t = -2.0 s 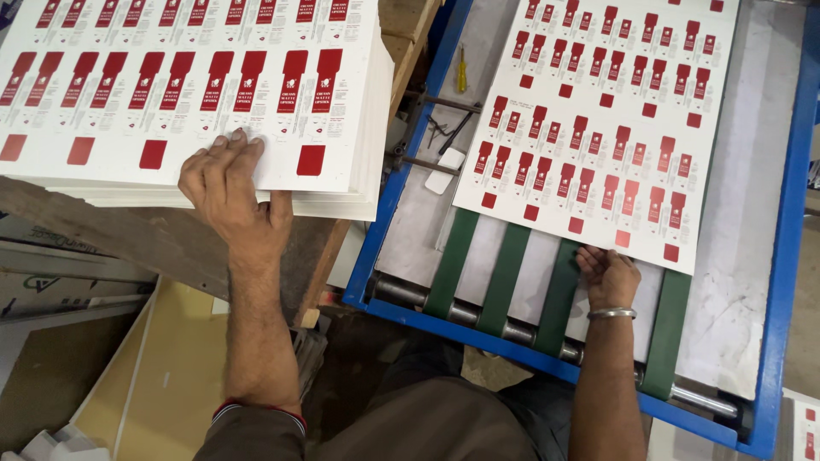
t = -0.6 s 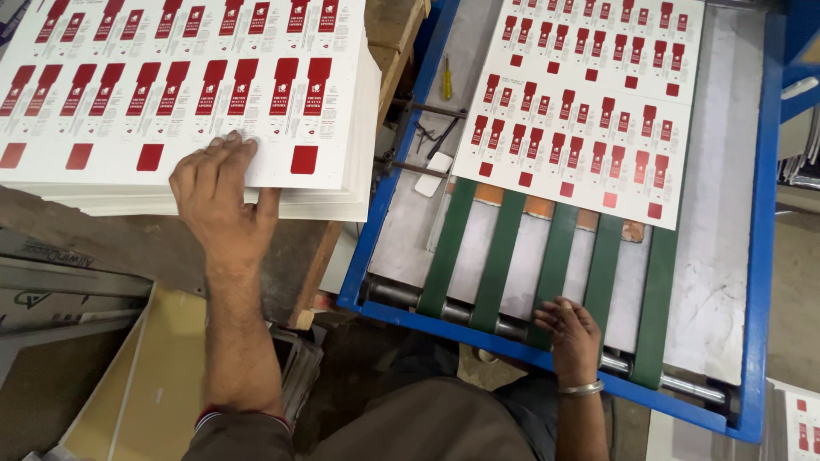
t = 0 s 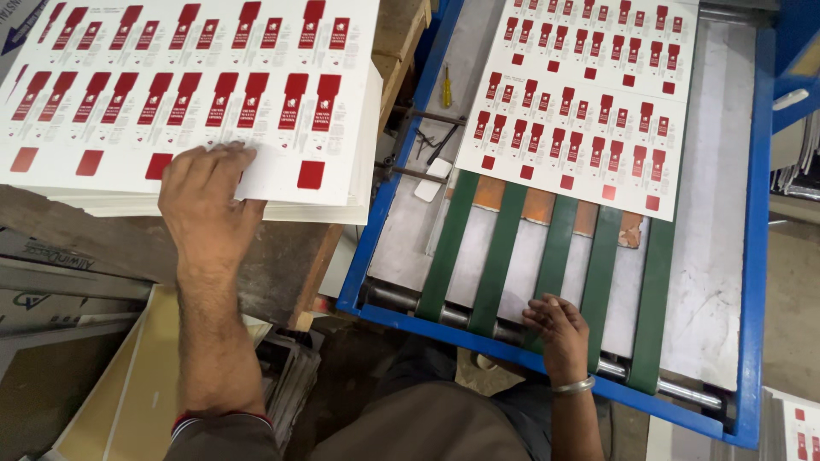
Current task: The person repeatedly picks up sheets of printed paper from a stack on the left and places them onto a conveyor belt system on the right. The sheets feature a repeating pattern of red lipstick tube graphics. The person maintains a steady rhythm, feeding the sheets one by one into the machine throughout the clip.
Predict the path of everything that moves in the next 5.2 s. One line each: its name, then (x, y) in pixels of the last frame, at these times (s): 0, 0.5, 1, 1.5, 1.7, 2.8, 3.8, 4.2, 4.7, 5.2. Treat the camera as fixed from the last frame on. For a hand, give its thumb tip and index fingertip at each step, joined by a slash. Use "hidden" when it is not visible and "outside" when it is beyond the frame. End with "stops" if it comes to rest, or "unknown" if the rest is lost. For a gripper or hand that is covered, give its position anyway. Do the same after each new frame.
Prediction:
white sheet with red lipstick carton prints: (179, 83) (257, 113) (469, 146) (582, 234) (568, 234) (569, 196) (587, 94) stops
white sheet with red lipstick carton prints: hidden (26, 92) (26, 92) (26, 92) (182, 95) (200, 78) (160, 90) (170, 88) (183, 81) (191, 77)
left hand: (263, 182)/(248, 152) (324, 221)/(330, 183) (401, 324)/(392, 266) (298, 176)/(261, 140) (300, 172)/(263, 144) (283, 170)/(259, 139) (272, 169)/(250, 146) (270, 171)/(247, 147) (262, 162)/(242, 142) (258, 165)/(239, 144)
right hand: (552, 301)/(544, 296) (470, 263)/(461, 231) (560, 238)/(563, 224) (631, 310)/(632, 301) (624, 312)/(625, 303) (597, 263)/(585, 261) (566, 296)/(555, 293) (566, 299)/(555, 295) (569, 318)/(560, 311) (563, 319)/(554, 313)

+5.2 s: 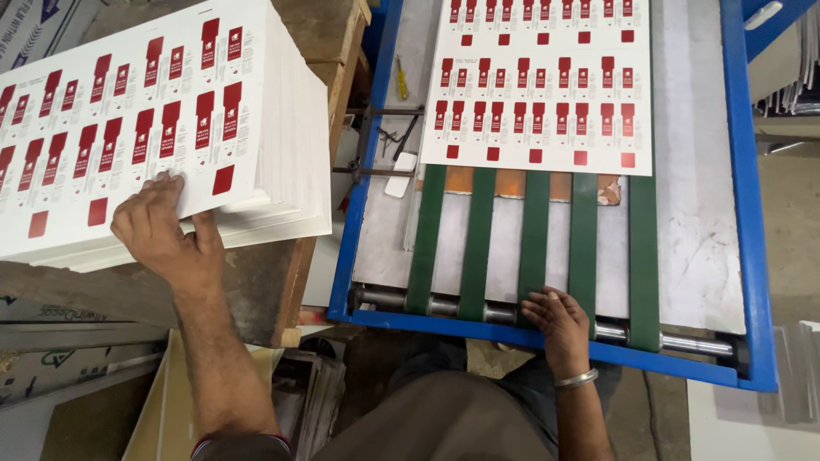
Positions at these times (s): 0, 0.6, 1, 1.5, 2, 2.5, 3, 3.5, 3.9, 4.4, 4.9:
white sheet with red lipstick carton prints: (122, 128) (249, 164) (450, 159) (555, 230) (554, 198) (565, 156) stops
left hand: (200, 200)/(180, 183) (344, 259)/(343, 229) (476, 384)/(476, 347) (476, 393)/(475, 369) (460, 380)/(460, 361) (443, 364)/(442, 344) (356, 297)/(352, 287) (382, 249)/(375, 238) (381, 189)/(352, 179) (378, 193)/(356, 177) (376, 194)/(360, 178)
right hand: (553, 294)/(544, 289) (419, 275)/(409, 235) (540, 240)/(539, 233) (605, 301)/(606, 298) (602, 249)/(600, 239) (598, 256)/(587, 255) (562, 271)/(556, 268) (508, 240)/(507, 236) (427, 152)/(430, 146) (386, 123)/(387, 118) (385, 126)/(373, 112)

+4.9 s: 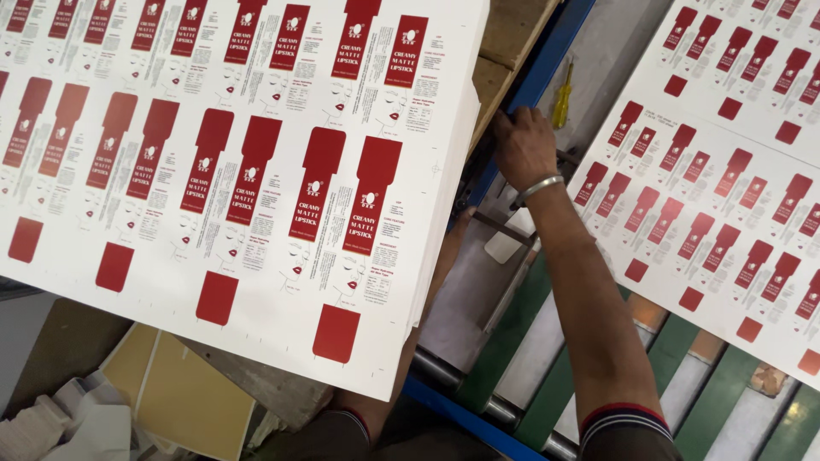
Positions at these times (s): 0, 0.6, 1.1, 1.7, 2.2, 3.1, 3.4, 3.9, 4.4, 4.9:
left hand: (466, 234)/(452, 208) (465, 230)/(460, 208) (470, 224)/(471, 206) stops
right hand: (506, 135)/(498, 110) (515, 148)/(512, 137) (515, 146)/(510, 137) (514, 143)/(509, 133) stops

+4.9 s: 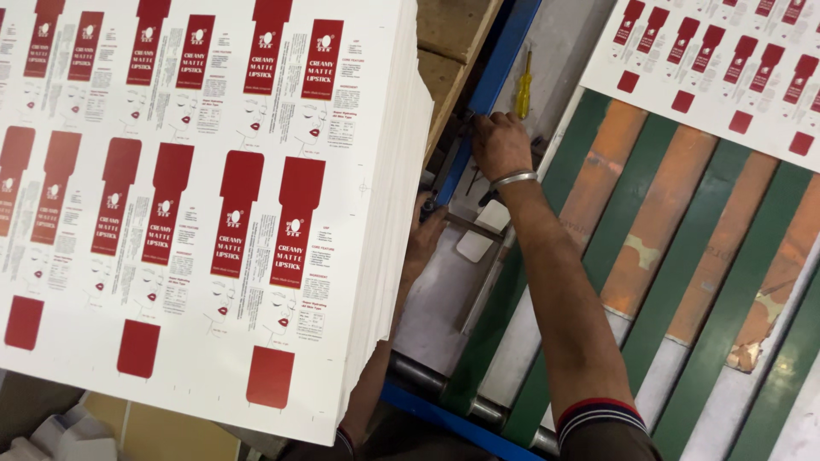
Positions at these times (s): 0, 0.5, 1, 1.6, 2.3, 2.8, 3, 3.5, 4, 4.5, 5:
white sheet with red lipstick carton prints: (126, 173) (126, 173) (126, 173) (126, 173) (126, 262) (586, 197) (794, 206) (757, 132) (771, 87) (773, 81) outside
white sheet with red lipstick carton prints: hidden hidden hidden hidden hidden (54, 367) (54, 367) (122, 248) (147, 241) (139, 263) (118, 294)
left hand: (441, 218)/(442, 198) (433, 215)/(436, 190) (445, 203)/(422, 190) (506, 372)/(517, 342) (179, 458)/(195, 406) outside outside/(263, 457) (247, 397)/(217, 350) (237, 391)/(215, 353) (248, 382)/(218, 349) (225, 400)/(205, 362)
right hand: (479, 135)/(477, 120) (473, 134)/(464, 104) (465, 117)/(474, 113) (485, 128)/(505, 95) (590, 325)/(595, 297) (682, 326)/(707, 293) (787, 308)/(807, 286) (779, 217)/(786, 197) (775, 161)/(765, 143) (750, 148)/(722, 141) (719, 177)/(704, 168)

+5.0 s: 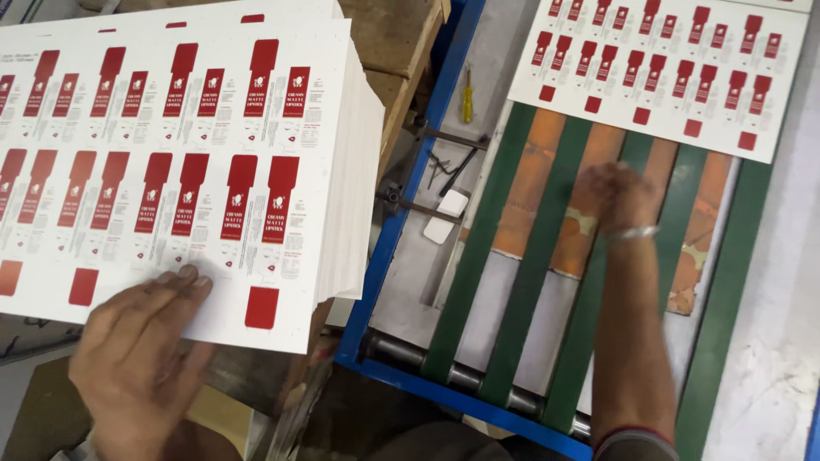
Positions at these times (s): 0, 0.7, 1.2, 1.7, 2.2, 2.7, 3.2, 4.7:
white sheet with red lipstick carton prints: (147, 179) (524, 218) (626, 205) (629, 176) (620, 320) stops
white sheet with red lipstick carton prints: hidden (118, 250) (144, 213) (156, 214) (131, 248) outside (592, 331) outside
white sheet with red lipstick carton prints: hidden hidden hidden hidden hidden (20, 283) (20, 283) (109, 231)
left hand: (210, 327)/(196, 281) (379, 443)/(351, 392) (250, 311)/(214, 276) (241, 308)/(214, 283) (197, 336)/(197, 300) outside (268, 314)/(208, 271) (251, 304)/(211, 286)
right hand: (617, 166)/(606, 161) (632, 272)/(646, 256) (701, 280)/(704, 264) (669, 250)/(669, 238) (558, 306)/(543, 287) (557, 309)/(563, 286) (675, 373)/(676, 369) (602, 370)/(586, 357)

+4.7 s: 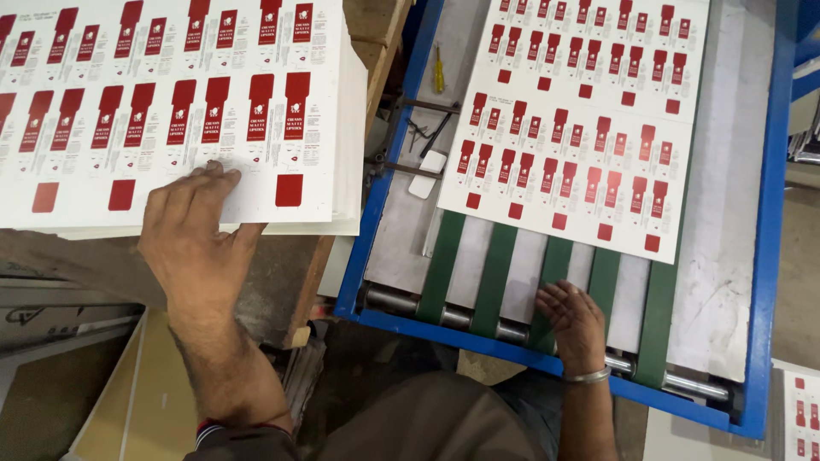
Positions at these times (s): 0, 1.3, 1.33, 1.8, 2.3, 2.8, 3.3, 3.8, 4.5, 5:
white sheet with red lipstick carton prints: (154, 96) (102, 123) (111, 126) (238, 298) (559, 266) (549, 252) (558, 240) (582, 221) stops
white sheet with red lipstick carton prints: hidden (270, 186) (270, 186) (270, 186) (270, 186) (130, 114) (140, 104) (159, 92) (156, 100) (128, 117)
left hand: (266, 202)/(231, 179) (210, 206)/(208, 183) (213, 207)/(209, 187) (416, 371)/(407, 310) (271, 207)/(220, 163) (268, 199)/(234, 167) (266, 196)/(234, 168) (261, 194)/(232, 169) (240, 198)/(222, 174) (207, 193)/(208, 167)
right hand: (575, 287)/(561, 281) (516, 262)/(503, 252) (509, 258)/(496, 247) (501, 238)/(506, 216) (631, 323)/(639, 317) (625, 307)/(623, 293) (595, 291)/(583, 286) (591, 277)/(574, 278) (578, 330)/(568, 324) (557, 306)/(547, 298)

